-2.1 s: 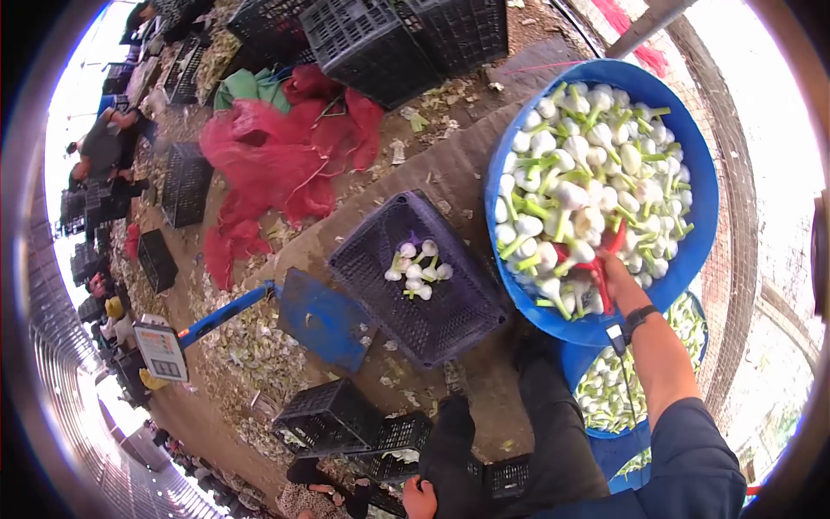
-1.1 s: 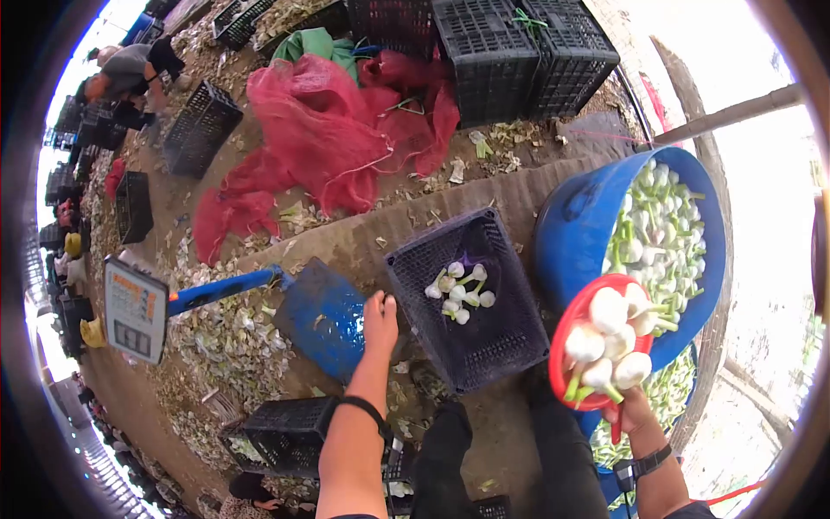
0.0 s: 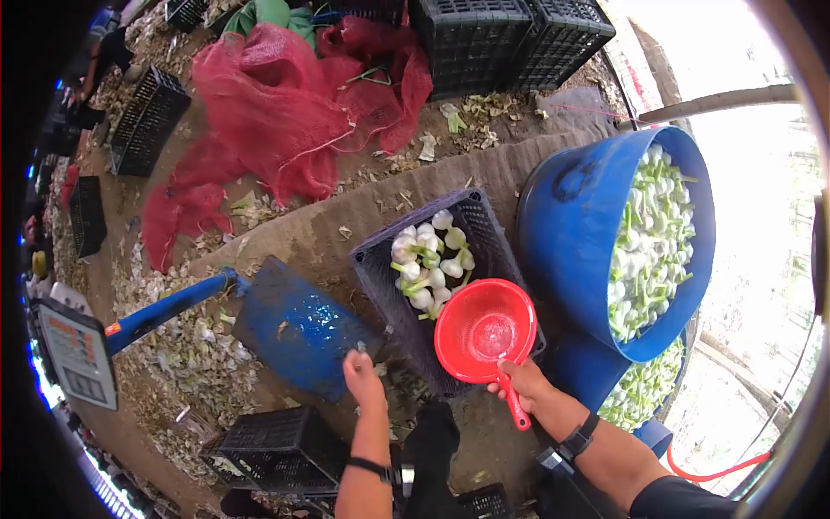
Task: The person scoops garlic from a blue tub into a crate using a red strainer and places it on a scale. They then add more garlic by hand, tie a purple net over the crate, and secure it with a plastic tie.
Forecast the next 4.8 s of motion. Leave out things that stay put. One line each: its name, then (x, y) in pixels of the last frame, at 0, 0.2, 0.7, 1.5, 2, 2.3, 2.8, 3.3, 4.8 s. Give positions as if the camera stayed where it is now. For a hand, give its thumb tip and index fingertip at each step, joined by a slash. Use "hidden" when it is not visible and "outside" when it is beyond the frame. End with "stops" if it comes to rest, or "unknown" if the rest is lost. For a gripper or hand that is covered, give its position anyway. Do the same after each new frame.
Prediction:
red plastic strainer: (486, 332) (533, 337) (658, 270) (637, 262) (648, 267) (669, 289) (566, 302) (555, 314) (644, 261)
left hand: (364, 356)/(358, 353) (408, 442)/(396, 433) (459, 490)/(442, 483) (473, 479)/(455, 475) (469, 478)/(452, 473) (465, 484)/(450, 478) (452, 493)/(438, 489) (449, 492)/(436, 487) (473, 472)/(457, 471)
right hand: (500, 362)/(501, 355) (556, 382)/(550, 376) (668, 301)/(687, 280) (629, 273)/(624, 278) (657, 298)/(651, 302) (681, 326)/(674, 323) (557, 347)/(588, 315) (563, 367)/(601, 324) (645, 276)/(639, 278)

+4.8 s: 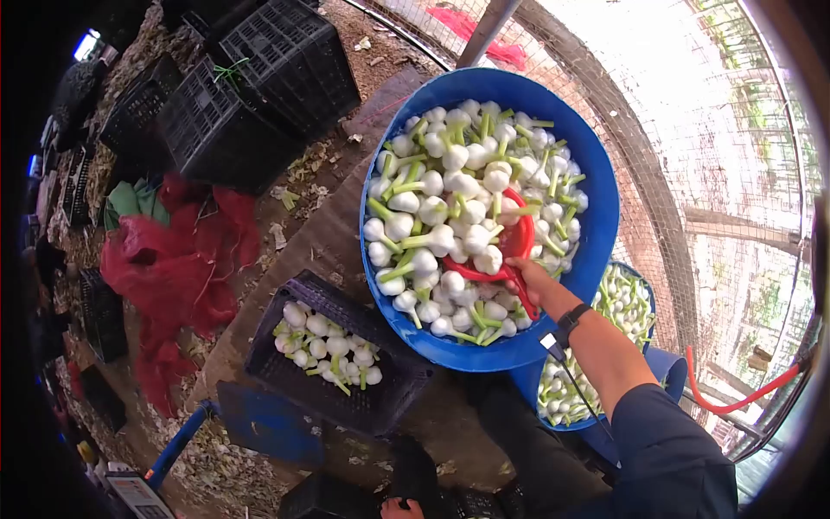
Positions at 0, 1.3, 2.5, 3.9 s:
red plastic strainer: (499, 243) (364, 382) (523, 251) (525, 256)
left hand: (408, 500)/(399, 499) (413, 518)/(403, 517) (408, 505)/(400, 503) (411, 506)/(399, 505)
right hand: (508, 259)/(502, 264) (395, 414)/(398, 379) (549, 273)/(565, 241) (559, 287)/(552, 287)

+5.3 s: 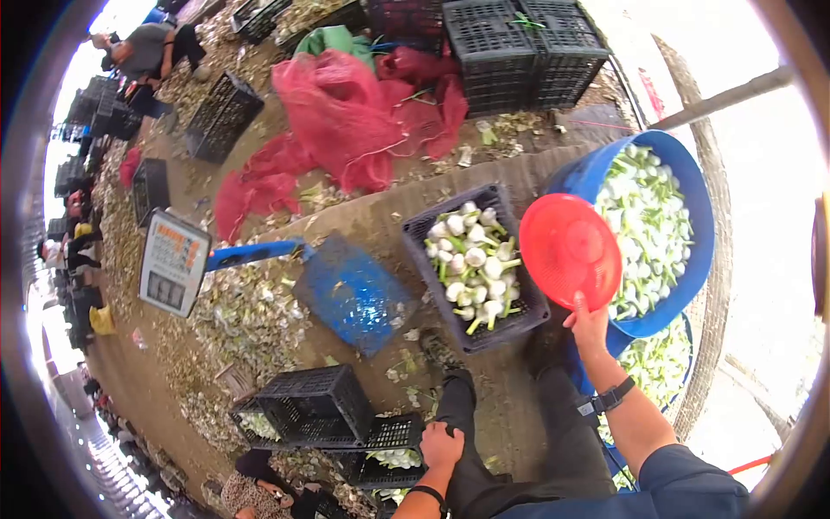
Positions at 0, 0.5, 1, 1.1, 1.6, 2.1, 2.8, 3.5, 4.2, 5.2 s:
red plastic strainer: (571, 253) (670, 272) (639, 265) (635, 266) (633, 252) (651, 251) (520, 246) (669, 266) (628, 245) (647, 261)
left hand: (457, 431)/(445, 425) (467, 425)/(455, 420) (471, 413)/(458, 413) (472, 413)/(459, 413) (477, 411)/(462, 410) (470, 423)/(459, 419) (454, 432)/(443, 427) (464, 425)/(453, 421) (478, 412)/(464, 412) (467, 426)/(455, 421)
right hand: (577, 296)/(584, 286) (672, 297)/(693, 284) (634, 274)/(629, 273) (631, 276)/(627, 276) (643, 279)/(636, 279) (663, 286)/(658, 280) (534, 283)/(561, 248) (671, 291)/(694, 280) (624, 262)/(622, 261) (662, 297)/(658, 286)

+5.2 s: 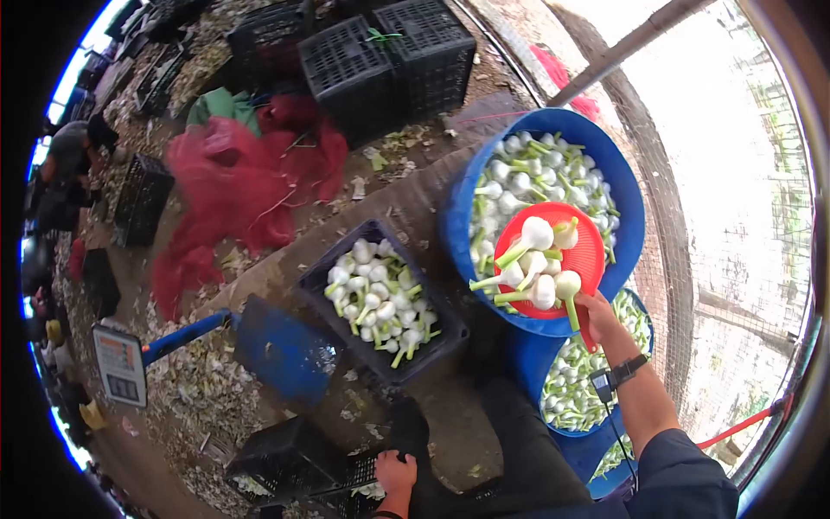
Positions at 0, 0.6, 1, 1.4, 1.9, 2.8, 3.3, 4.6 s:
red plastic strainer: (550, 261) (418, 286) (429, 307) (419, 318) (445, 302) (545, 247) (551, 244) (448, 331)
left hand: (407, 458)/(396, 455) (396, 467)/(386, 464) (394, 466)/(384, 462) (395, 465)/(385, 463) (398, 462)/(388, 459) (405, 448)/(396, 447) (414, 449)/(401, 449) outside
right hand: (576, 296)/(569, 284) (429, 317)/(456, 289) (447, 336)/(458, 309) (453, 347)/(458, 311) (482, 346)/(499, 306) (542, 262)/(539, 260) (565, 272)/(559, 272) (451, 367)/(482, 338)

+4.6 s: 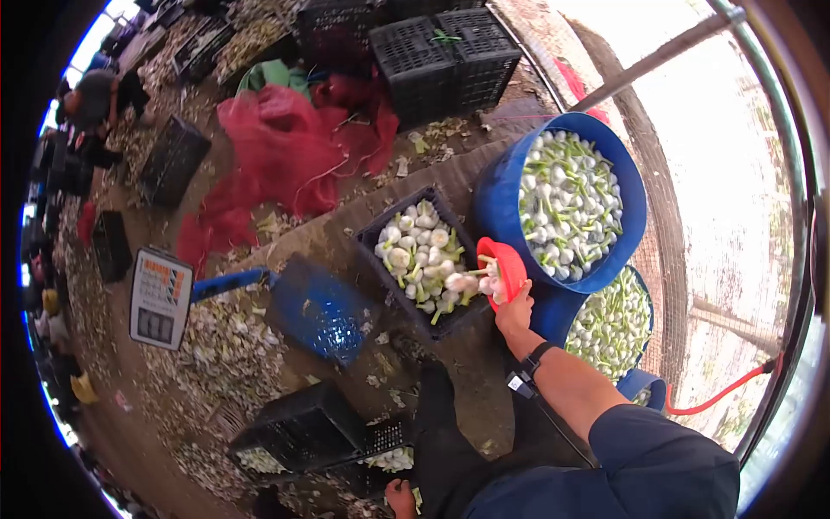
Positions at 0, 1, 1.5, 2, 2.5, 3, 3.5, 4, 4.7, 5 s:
red plastic strainer: (502, 272) (607, 233) (562, 230) (576, 225) (559, 238) (485, 275) (498, 283) (486, 265) (460, 249) (485, 261)
left hand: (404, 479)/(398, 481) (428, 460)/(422, 460) (443, 456)/(433, 457) (447, 460)/(436, 459) (442, 462)/(438, 463) (436, 471)/(434, 471) (440, 472)/(438, 471) (442, 471)/(440, 468) (444, 472)/(441, 470) (449, 471)/(447, 470)
right hand: (503, 303)/(528, 278) (610, 256)/(632, 248) (563, 236)/(561, 235) (597, 243)/(593, 240) (588, 257)/(582, 254) (492, 285)/(503, 271) (513, 291)/(529, 271) (504, 279)/(517, 255) (492, 269)/(485, 240) (514, 281)/(502, 250)

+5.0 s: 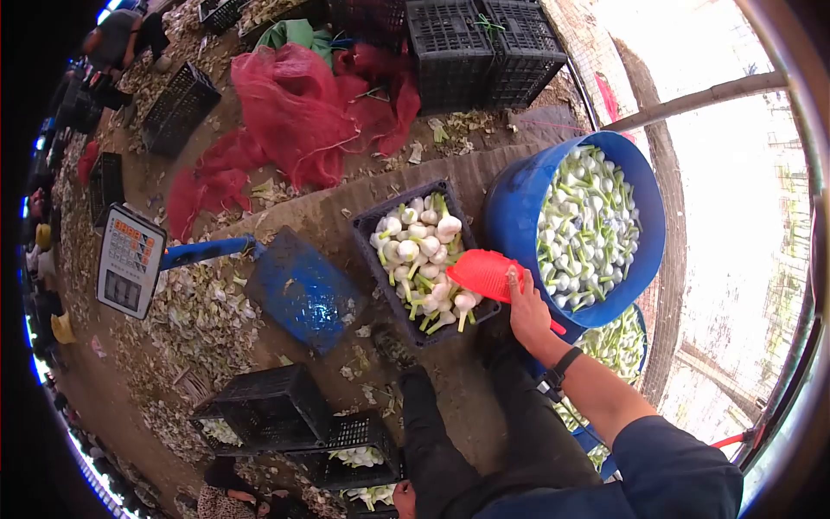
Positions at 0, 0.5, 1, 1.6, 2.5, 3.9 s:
red plastic strainer: (489, 276) (484, 266) (581, 266) stops
left hand: (410, 483)/(408, 481) (402, 480)/(401, 479) (427, 433)/(419, 424) (456, 421)/(453, 403) (413, 422)/(404, 416) (389, 307)/(383, 299)
right hand: (517, 306)/(511, 271) (510, 303)/(525, 273) (586, 290)/(587, 288) (449, 446)/(434, 427) (454, 276)/(459, 273) (421, 263)/(418, 244)

